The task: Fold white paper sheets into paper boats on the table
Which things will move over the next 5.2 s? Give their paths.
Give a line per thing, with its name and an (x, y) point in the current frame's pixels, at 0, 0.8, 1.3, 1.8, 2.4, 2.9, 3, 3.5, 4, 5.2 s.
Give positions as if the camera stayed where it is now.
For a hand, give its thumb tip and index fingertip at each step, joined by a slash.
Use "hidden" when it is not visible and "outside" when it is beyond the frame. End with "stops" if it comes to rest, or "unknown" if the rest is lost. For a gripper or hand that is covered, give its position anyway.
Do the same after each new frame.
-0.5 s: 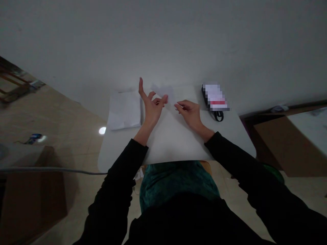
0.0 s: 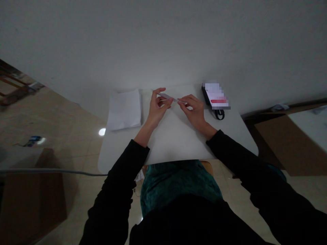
folded white paper: (169, 97) (167, 101) (165, 97) (169, 94) (171, 95) (183, 96) (184, 97) (177, 106) (176, 111) (175, 116)
left hand: (173, 99)/(165, 90) (163, 94)/(158, 90) (171, 98)/(150, 90) (179, 104)/(176, 100) (177, 105)/(173, 98) (177, 104)/(176, 101) (176, 104)/(176, 102) (176, 106)/(165, 105) (176, 111)/(177, 108) (174, 116)/(177, 109)
right hand: (179, 103)/(176, 101) (176, 109)/(170, 105) (176, 106)/(175, 107) (178, 102)/(179, 104) (178, 102)/(191, 96) (172, 110)/(174, 108) (171, 110)/(174, 108) (178, 103)/(181, 102) (184, 97)/(185, 103) (180, 114)/(183, 113)

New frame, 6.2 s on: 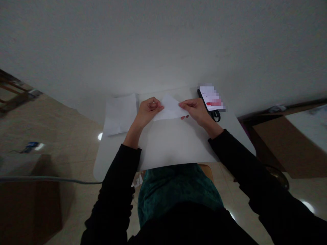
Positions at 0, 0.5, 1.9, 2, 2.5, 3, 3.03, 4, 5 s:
folded white paper: (170, 109) (169, 104) (169, 95) (166, 98) (165, 106) (166, 107) (166, 106) (163, 104) (164, 104)
left hand: (166, 108)/(159, 108) (156, 101)/(157, 102) (152, 94)/(142, 96) (150, 94)/(144, 97) (167, 102)/(166, 102) (173, 110)/(173, 106) (173, 110)/(173, 106) (174, 111)/(172, 105) (176, 110)/(175, 106)
right hand: (177, 104)/(178, 109) (184, 99)/(181, 101) (180, 99)/(183, 99) (179, 104)/(177, 104) (173, 112)/(171, 114) (172, 112)/(176, 112) (172, 112)/(176, 112) (174, 108)/(176, 108) (174, 106)/(184, 109)

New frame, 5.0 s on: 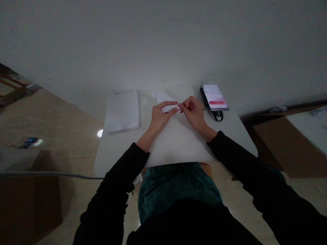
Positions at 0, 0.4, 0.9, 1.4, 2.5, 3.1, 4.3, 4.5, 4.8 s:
folded white paper: (167, 101) (170, 97) (172, 105) (176, 111) (179, 110) (181, 109) (173, 107) (170, 107) (167, 110)
left hand: (178, 108)/(177, 103) (180, 111)/(176, 109) (164, 116)/(157, 86) (166, 114)/(164, 107) (168, 115)/(166, 112) (171, 114)/(168, 109) (165, 97)/(157, 94) (162, 96)/(158, 95) (159, 95)/(155, 101)
right hand: (177, 103)/(186, 107) (183, 98)/(190, 102) (184, 102)/(191, 101) (185, 105)/(190, 103) (188, 103)/(193, 101) (188, 103)/(193, 102) (180, 106)/(185, 105) (179, 108)/(181, 106) (175, 112)/(174, 112)

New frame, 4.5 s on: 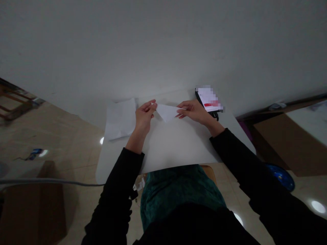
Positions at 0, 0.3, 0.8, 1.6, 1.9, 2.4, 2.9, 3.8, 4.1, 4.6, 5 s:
left hand: (158, 103)/(155, 101) (155, 101)/(152, 107) (149, 99)/(151, 106) (155, 101)/(156, 105) (153, 100)/(155, 103) (153, 100)/(155, 102) (159, 103)/(153, 105) (169, 110)/(164, 108) (171, 112)/(166, 107) (169, 112)/(168, 105) (165, 115)/(169, 106)
right hand: (175, 113)/(177, 111) (171, 117)/(171, 117) (168, 121)/(169, 119) (167, 115)/(171, 117) (168, 113)/(171, 118) (169, 112)/(170, 114) (171, 116)/(166, 111) (169, 112)/(168, 113) (169, 114)/(170, 110) (173, 114)/(171, 110) (174, 114)/(170, 108)

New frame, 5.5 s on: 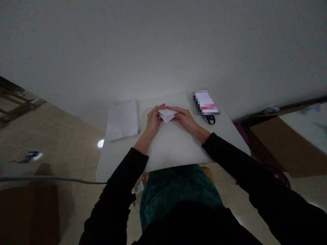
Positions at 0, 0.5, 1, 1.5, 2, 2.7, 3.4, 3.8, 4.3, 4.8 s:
folded white paper: (167, 115) (167, 109) (171, 114) (172, 116) (170, 121) (173, 116) (172, 107) (169, 114) stops
left hand: (161, 110)/(164, 109) (170, 112)/(159, 103) (172, 112)/(167, 110) (169, 110)/(167, 116) (170, 112)/(169, 115) (175, 117)/(170, 108) (170, 110)/(167, 121) (166, 109)/(166, 119) (171, 111)/(169, 118) (167, 108)/(167, 112)
right hand: (173, 115)/(168, 109) (172, 116)/(168, 108) (174, 109)/(175, 110) (174, 109)/(175, 109) (171, 113)/(171, 113) (178, 106)/(179, 108) (175, 107)/(177, 115) (172, 111)/(175, 118) (170, 113)/(172, 116) (170, 113)/(175, 119)

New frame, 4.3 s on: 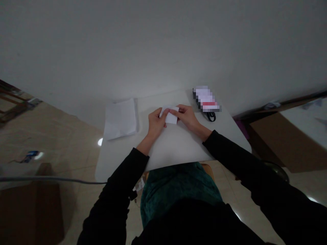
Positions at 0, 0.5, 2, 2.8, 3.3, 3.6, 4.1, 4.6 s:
folded white paper: (170, 115) (169, 113) (168, 117) (169, 111) (170, 138) (169, 144) (168, 146) (170, 148)
left hand: (170, 108)/(168, 115) (165, 105)/(166, 109) (164, 107)/(167, 108) (166, 109)/(165, 121) (165, 137)/(160, 127) (163, 148)/(161, 138) (166, 155)/(167, 150) (165, 148)/(164, 146)
right hand: (169, 110)/(171, 113) (169, 111)/(174, 116) (167, 119)/(170, 119) (175, 108)/(172, 110) (178, 148)/(172, 138) (176, 154)/(171, 144) (175, 150)/(172, 149) (172, 143)/(174, 145)

